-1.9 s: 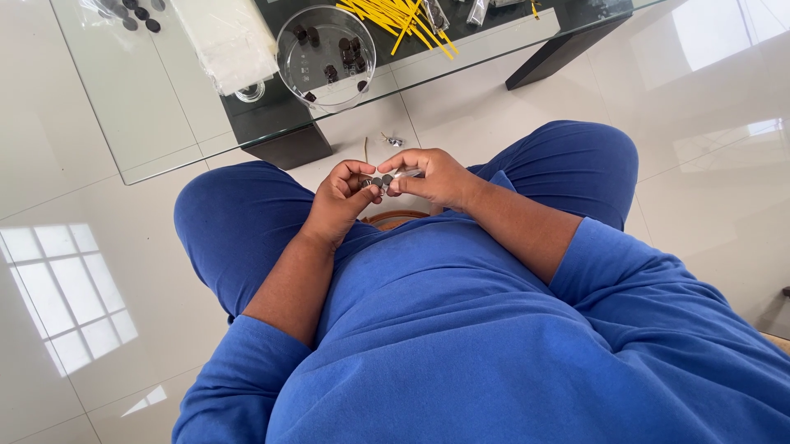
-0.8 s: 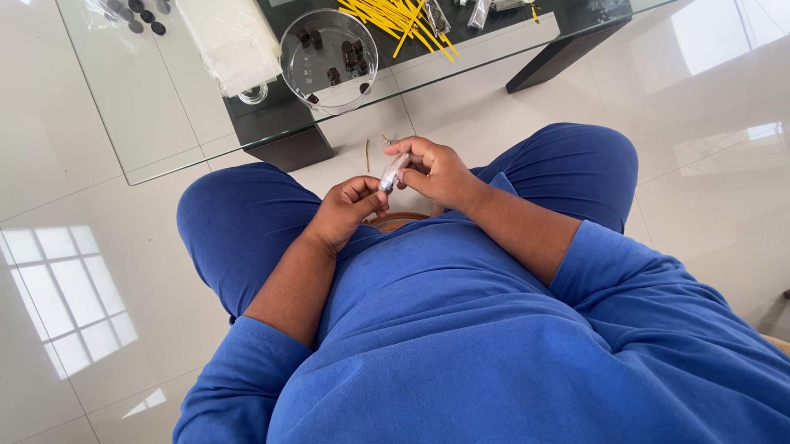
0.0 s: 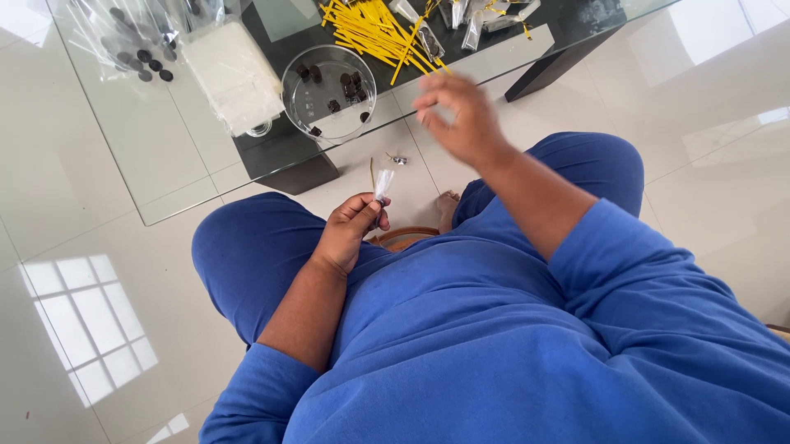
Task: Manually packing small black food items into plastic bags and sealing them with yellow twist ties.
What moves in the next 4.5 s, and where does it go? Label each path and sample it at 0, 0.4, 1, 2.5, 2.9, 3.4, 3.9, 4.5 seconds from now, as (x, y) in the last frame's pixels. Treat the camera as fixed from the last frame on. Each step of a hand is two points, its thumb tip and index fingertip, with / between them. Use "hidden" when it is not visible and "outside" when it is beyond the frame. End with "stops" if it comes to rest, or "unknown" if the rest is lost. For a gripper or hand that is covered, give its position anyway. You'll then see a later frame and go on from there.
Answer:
small clear plastic bag of black pieces: (380, 191) (377, 188) (361, 182) (367, 219) (369, 213) (368, 203) (364, 198) (375, 197)
yellow twist tie: hidden hidden (361, 198) (365, 219) (367, 216) (364, 207) hidden hidden
left hand: (378, 205)/(386, 203) (373, 199)/(383, 199) (357, 189)/(370, 188) (360, 209)/(363, 218) (365, 207)/(365, 214) (360, 200)/(366, 193) (356, 195)/(359, 191) (348, 190)/(366, 213)
right hand: (420, 109)/(418, 106) (429, 67)/(433, 64) (376, 196)/(380, 196) (363, 224)/(359, 200) (366, 219)/(370, 207) (363, 206)/(374, 206) (360, 203)/(370, 201) (372, 192)/(382, 191)

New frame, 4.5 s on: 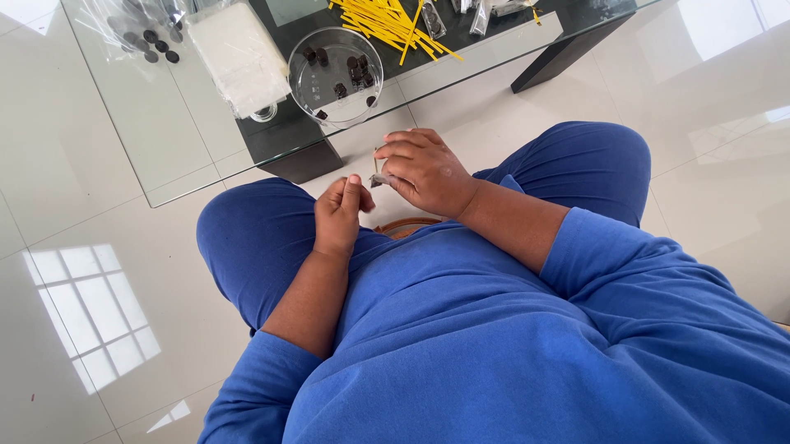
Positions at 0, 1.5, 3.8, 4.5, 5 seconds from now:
small clear plastic bag of black pieces: (381, 180) (368, 191) hidden hidden hidden
small clear plastic bag of black pieces: hidden hidden hidden outside (362, 124)
left hand: (355, 173)/(372, 197) (345, 174)/(372, 165) (386, 171)/(398, 163) (389, 170)/(399, 164) (362, 163)/(389, 156)
right hand: (379, 175)/(389, 175) (377, 200)/(380, 197) unknown

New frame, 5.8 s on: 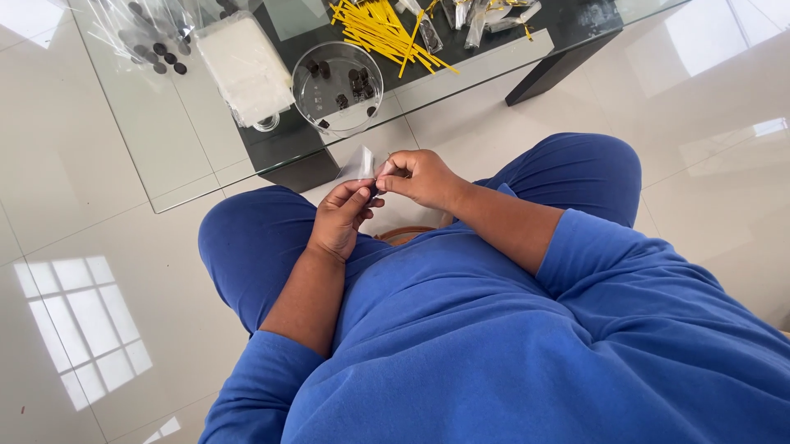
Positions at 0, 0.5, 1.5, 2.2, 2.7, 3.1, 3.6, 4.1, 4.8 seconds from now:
small clear plastic bag of black pieces: (365, 175) (378, 179) (382, 174) (387, 186) (383, 188) stops
right hand: (376, 184)/(379, 178) (380, 180)/(385, 178) (381, 183)/(382, 180) (392, 193)/(384, 187) (382, 198)/(375, 185) (386, 187)/(386, 188) stops

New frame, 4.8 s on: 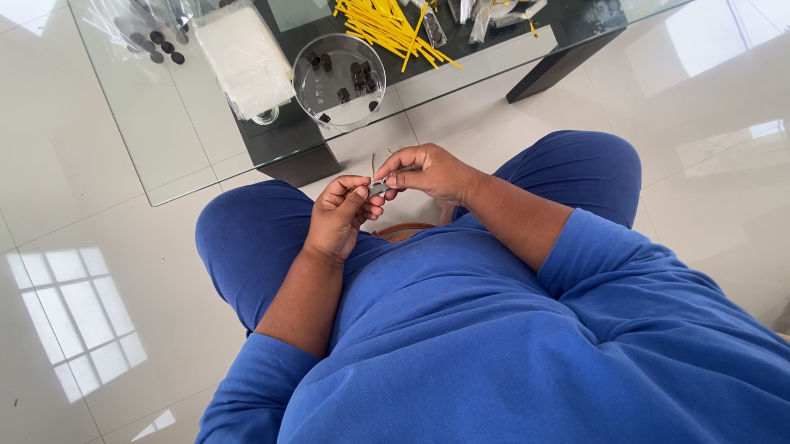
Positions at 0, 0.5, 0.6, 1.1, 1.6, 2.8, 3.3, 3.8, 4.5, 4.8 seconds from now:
small clear plastic bag of black pieces: (381, 186) (401, 190) (410, 193) (403, 177) (345, 146) (372, 130) (394, 163) (390, 161) (395, 160) (386, 154)
yellow twist tie: hidden hidden hidden hidden hidden (376, 124) (385, 165) (387, 162) stops
left hand: (364, 188)/(366, 179) (387, 212)/(380, 196) (400, 216)/(393, 198) (397, 190)/(399, 181) (344, 153)/(342, 145) (363, 128)/(370, 128) (391, 170)/(389, 161) (383, 160)/(378, 135) (393, 163)/(391, 155) (366, 146)/(363, 119)
right hand: (383, 185)/(375, 174) (394, 205)/(392, 192) (398, 204)/(398, 193) (398, 167)/(398, 163) (415, 43)/(412, 39) (376, 121)/(382, 118) (396, 155)/(374, 142) (391, 156)/(395, 146) (395, 155)/(399, 158) (389, 150)/(394, 151)

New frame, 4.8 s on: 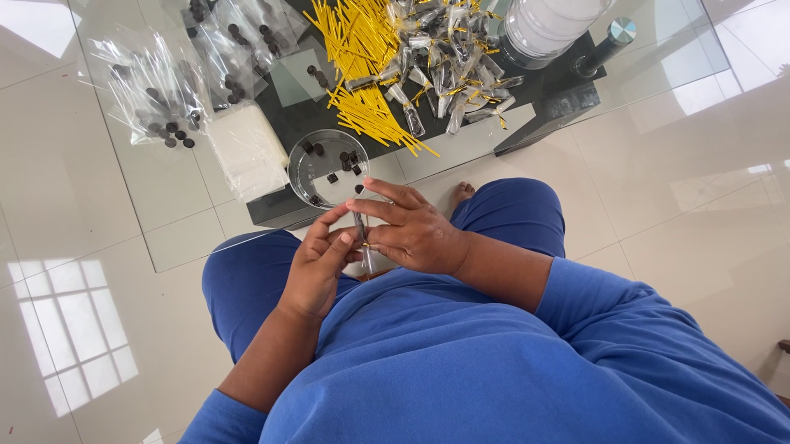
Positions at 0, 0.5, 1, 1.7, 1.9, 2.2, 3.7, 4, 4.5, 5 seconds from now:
small clear plastic bag of black pieces: (364, 243) (373, 264) (368, 238) (364, 234) (368, 237) (375, 254) (342, 249) (422, 72) (492, 70) hidden
yellow twist tie: (365, 245) (371, 248) (367, 235) (363, 243) (362, 244) (372, 235) (348, 247) hidden hidden hidden
left hand: (347, 235)/(347, 206) (369, 254)/(379, 255) (348, 240)/(371, 263) (349, 238)/(357, 228) (350, 241)/(356, 226) (361, 257)/(369, 240) (337, 247)/(339, 239) (324, 259)/(314, 232) (305, 285)/(302, 264) (250, 205)/(248, 192)
right hand: (366, 245)/(371, 242) (368, 242)/(371, 239) (368, 229)/(371, 230) (366, 244)/(371, 241) (367, 242)/(371, 239) (372, 232)/(375, 229) (346, 246)/(349, 244) (420, 78)/(428, 85) (467, 69)/(467, 54) (496, 213)/(494, 203)

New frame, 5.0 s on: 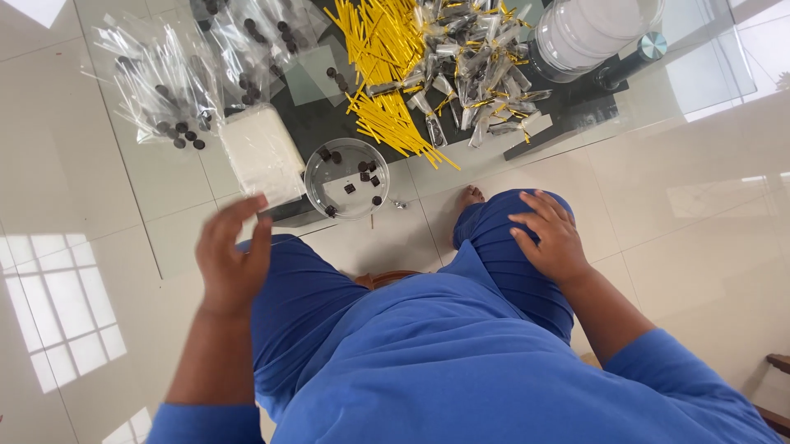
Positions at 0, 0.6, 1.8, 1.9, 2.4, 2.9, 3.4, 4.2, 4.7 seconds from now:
small clear plastic bag of black pieces: hidden hidden (376, 242) (381, 229) (398, 240) (386, 234) (393, 240) (403, 247) (384, 245)
left hand: (266, 216)/(264, 204) (310, 100)/(278, 79) (364, 258)/(341, 208) (364, 253)/(348, 219) (379, 253)/(381, 251) (368, 251)/(367, 249) (381, 256)/(379, 250) (391, 272)/(392, 259) (385, 263)/(364, 224)
right hand: (513, 229)/(510, 218) (513, 233)/(513, 220) (390, 253)/(392, 249) (398, 251)/(398, 247) (405, 254)/(407, 257) (389, 260)/(390, 260) (392, 266)/(398, 268) (407, 252)/(397, 229) (402, 249)/(394, 235)

